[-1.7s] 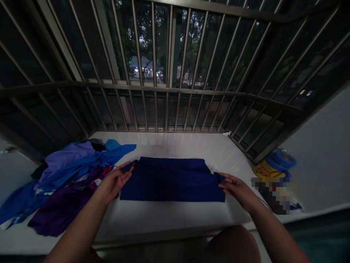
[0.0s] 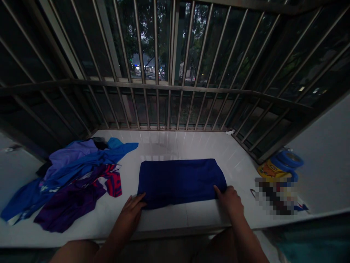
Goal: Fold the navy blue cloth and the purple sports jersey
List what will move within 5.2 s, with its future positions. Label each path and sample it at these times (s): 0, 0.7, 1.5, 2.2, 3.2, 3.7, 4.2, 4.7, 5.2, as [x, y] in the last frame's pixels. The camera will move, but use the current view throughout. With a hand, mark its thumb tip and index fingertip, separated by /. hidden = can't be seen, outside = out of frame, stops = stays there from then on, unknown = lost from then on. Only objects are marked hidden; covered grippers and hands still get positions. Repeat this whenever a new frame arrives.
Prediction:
navy blue cloth: [180, 182] [167, 178] [163, 185] [161, 188] [163, 186] [161, 190] [166, 190] [165, 187] [171, 190]
left hand: [138, 208]/[147, 205] [129, 199]/[133, 193] [133, 200]/[136, 195] [148, 168]/[144, 167] [143, 204]/[146, 195] [138, 195]/[139, 193] [155, 187]/[161, 180] [153, 167]/[154, 160] [170, 248]/[180, 234]
right hand: [217, 185]/[225, 189] [155, 187]/[150, 178] [150, 189]/[146, 185] [148, 198]/[144, 196] [167, 222]/[163, 212] [179, 202]/[172, 199] [151, 228]/[152, 204] [151, 227]/[148, 205] [173, 193]/[173, 189]

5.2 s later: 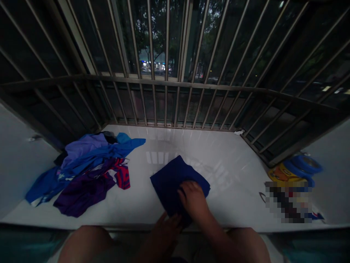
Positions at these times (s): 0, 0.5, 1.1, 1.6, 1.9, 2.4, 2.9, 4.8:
navy blue cloth: [178, 187] [192, 179] [216, 169] [230, 165] stops
purple sports jersey: [89, 190] [89, 190] [89, 190] [89, 190] [131, 186] [147, 194] [144, 213] [151, 206]
left hand: [175, 242]/[185, 230] [132, 197]/[135, 191] [125, 194]/[126, 189] [125, 188]/[122, 181] [167, 211]/[169, 193] [128, 192]/[126, 183] [130, 186]/[128, 188] [128, 156]/[132, 153]
right hand: [180, 190]/[179, 186] [201, 196]/[192, 195] [203, 183]/[201, 173] [205, 175]/[209, 167] [172, 202]/[170, 188] [166, 209]/[167, 203] [151, 190]/[155, 179] [189, 156]/[192, 150]

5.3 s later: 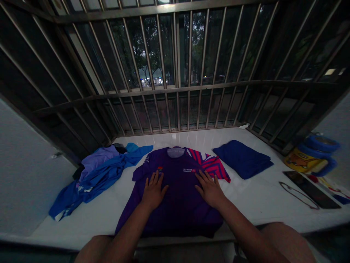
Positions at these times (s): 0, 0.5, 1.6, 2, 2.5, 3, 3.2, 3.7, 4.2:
purple sports jersey: [176, 191] [182, 198] [179, 198] [179, 197] [176, 196] [177, 195] [177, 194] [176, 193] [181, 195]
left hand: [166, 185]/[163, 174] [175, 200]/[172, 188] [186, 158]/[185, 156] [186, 159]/[184, 155] [192, 169]/[194, 163] [201, 171]/[199, 167] [208, 186]/[205, 178] [209, 228]/[206, 216] [197, 167]/[194, 162]
right hand: [196, 185]/[194, 174] [223, 176]/[230, 175] [214, 195]/[216, 193] [222, 183]/[222, 185] [219, 212]/[215, 212] [226, 192]/[223, 189] [224, 187]/[222, 187] stops

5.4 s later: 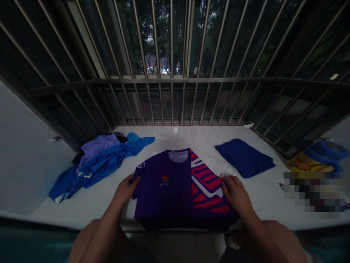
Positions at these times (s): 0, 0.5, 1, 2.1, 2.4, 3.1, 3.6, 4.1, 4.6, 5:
left hand: [141, 179]/[139, 181] [141, 168]/[138, 171] [143, 155]/[142, 157] [146, 176]/[151, 174] [144, 177]/[149, 177] [146, 169]/[144, 175] [146, 168]/[144, 173] [162, 175]/[160, 164] [160, 174]/[160, 163] [149, 178]/[149, 172]
right hand: [222, 182]/[221, 179] [189, 170]/[190, 160] [186, 157]/[188, 150] [174, 151]/[177, 150] [166, 147]/[168, 144] [163, 144]/[166, 142] [155, 207]/[154, 190] [205, 192]/[206, 178] [206, 193]/[208, 181] [179, 201]/[177, 188]

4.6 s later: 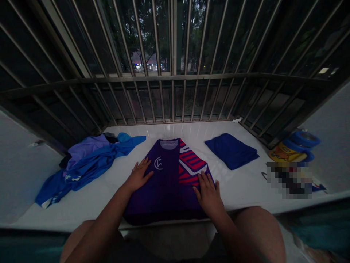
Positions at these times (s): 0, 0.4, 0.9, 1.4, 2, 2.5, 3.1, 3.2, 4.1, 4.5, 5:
purple sports jersey: [169, 182] [169, 182] [171, 182] [171, 181] [171, 178] [172, 186] [172, 188] [172, 188] [174, 178] [175, 185] [174, 189]
left hand: [152, 172]/[151, 161] [140, 176]/[141, 170] [137, 179]/[136, 173] [150, 147]/[150, 151] [157, 140]/[157, 141] [151, 186]/[153, 188] [161, 170]/[159, 161] [157, 170]/[155, 161] [147, 141]/[146, 142] [141, 182]/[142, 183] [138, 203]/[142, 199]
right hand: [195, 187]/[198, 175] [169, 196]/[167, 184] [164, 192]/[162, 182] [178, 148]/[179, 147] [179, 138]/[177, 140] [193, 192]/[186, 186] [183, 171]/[184, 160] [189, 167]/[190, 158] [195, 138]/[194, 138] [209, 174]/[208, 175] [212, 194]/[207, 189]

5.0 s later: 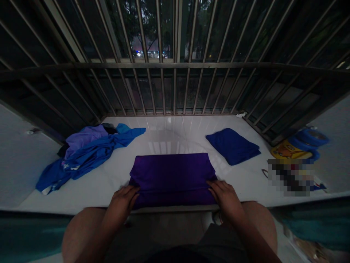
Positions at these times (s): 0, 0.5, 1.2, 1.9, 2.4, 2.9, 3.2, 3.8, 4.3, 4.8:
purple sports jersey: [173, 180] [172, 161] [172, 164] [185, 172] [169, 174] [167, 175] [167, 176] [164, 170] stops
left hand: [137, 193]/[141, 189] [143, 165]/[144, 166] [138, 184]/[142, 181] [150, 206]/[153, 194] [153, 155]/[154, 159] [157, 165]/[156, 159] [150, 159]/[153, 157] [144, 172]/[147, 171] [148, 177]/[148, 172] [145, 184]/[148, 181]
right hand: [210, 187]/[206, 182] [202, 162]/[201, 162] [207, 178]/[203, 175] [219, 173]/[223, 177] [163, 182]/[159, 183] [157, 194]/[151, 189] [156, 204]/[150, 197] [180, 187]/[174, 186] [185, 185]/[184, 183] [179, 191]/[177, 181]

